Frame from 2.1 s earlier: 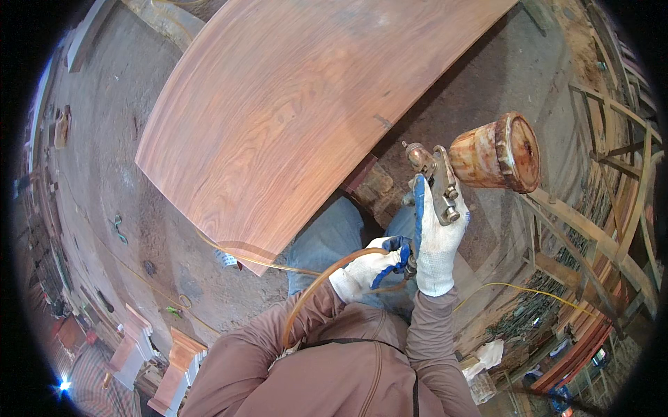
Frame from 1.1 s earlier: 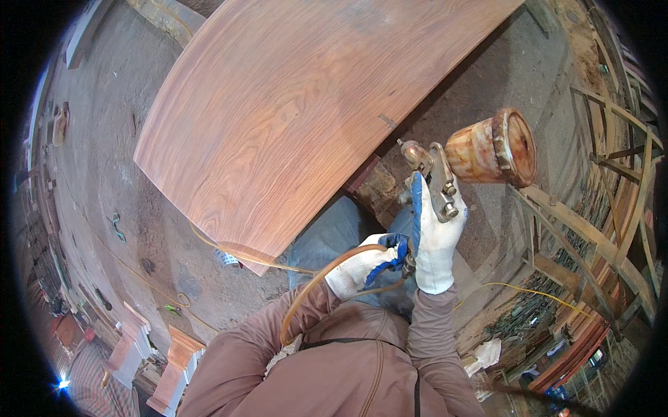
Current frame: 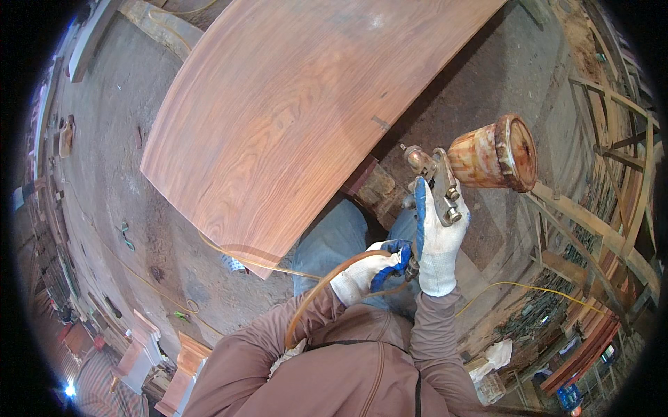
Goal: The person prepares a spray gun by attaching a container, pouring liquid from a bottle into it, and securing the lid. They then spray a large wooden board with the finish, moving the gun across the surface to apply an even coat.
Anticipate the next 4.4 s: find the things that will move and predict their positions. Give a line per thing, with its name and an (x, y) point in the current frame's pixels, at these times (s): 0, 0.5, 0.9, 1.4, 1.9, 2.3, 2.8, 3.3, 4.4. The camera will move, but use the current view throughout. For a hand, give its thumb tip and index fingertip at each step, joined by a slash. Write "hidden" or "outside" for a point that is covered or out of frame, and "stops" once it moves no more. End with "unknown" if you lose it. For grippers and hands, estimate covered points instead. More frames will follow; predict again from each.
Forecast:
metal spray gun with stained paint cup: (451, 170) (451, 171) (452, 170) (449, 171) (460, 185) (448, 174) (449, 173) (453, 176) (457, 181)
orange air hose: (340, 267) (340, 268) (340, 264) (347, 270) (295, 228) (286, 186) stops
left hand: (403, 255)/(409, 254) (404, 254)/(404, 259) (407, 253)/(404, 258) (403, 256)/(404, 260) (305, 195)/(305, 193) (282, 172)/(278, 171) stops
right hand: (422, 188)/(430, 173) (423, 188)/(431, 171) (426, 186)/(433, 170) (423, 189)/(427, 176) (434, 200)/(441, 184) (425, 190)/(430, 177) (425, 192)/(430, 177) (429, 197)/(438, 179) (433, 198)/(439, 182)

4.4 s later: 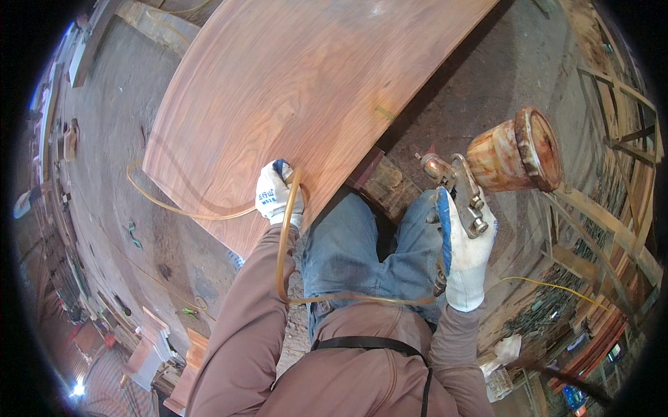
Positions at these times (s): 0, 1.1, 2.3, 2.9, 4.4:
metal spray gun with stained paint cup: (470, 177) (468, 170) (471, 178) (466, 169) (475, 193)
orange air hose: (296, 181) (297, 179) (293, 179) (295, 177) (281, 176)
right hand: (444, 196)/(450, 178) (441, 195)/(450, 173) (447, 203)/(459, 179) (443, 195)/(452, 173) (453, 210)/(457, 194)

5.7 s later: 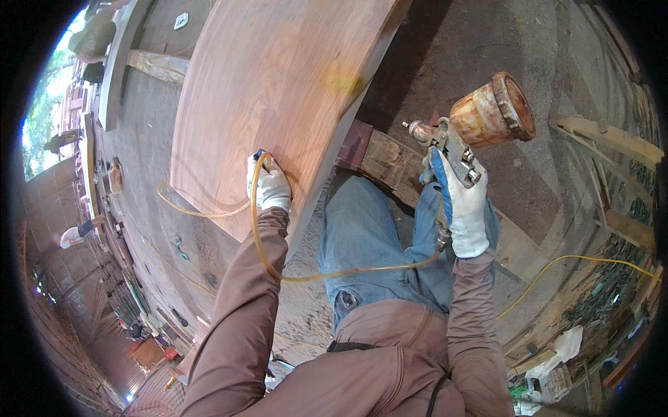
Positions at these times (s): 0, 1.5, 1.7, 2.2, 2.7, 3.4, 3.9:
metal spray gun with stained paint cup: (454, 140) (474, 119) (481, 87) (445, 129) (447, 136) (453, 142) (461, 143)
orange air hose: (257, 169) (260, 162) (267, 159) (308, 188) (298, 189) (308, 186) (312, 184)
left hand: (269, 158)/(261, 156) (265, 156)/(261, 154) (258, 150)/(254, 148) (302, 173)/(292, 177) (305, 168)/(290, 182) (303, 176)/(295, 178) (307, 174)/(298, 178)
right hand: (438, 154)/(435, 146) (460, 141)/(451, 124) (475, 136)/(461, 114) (435, 145)/(431, 135) (437, 155)/(434, 145) (443, 158)/(440, 149) (450, 161)/(447, 152)

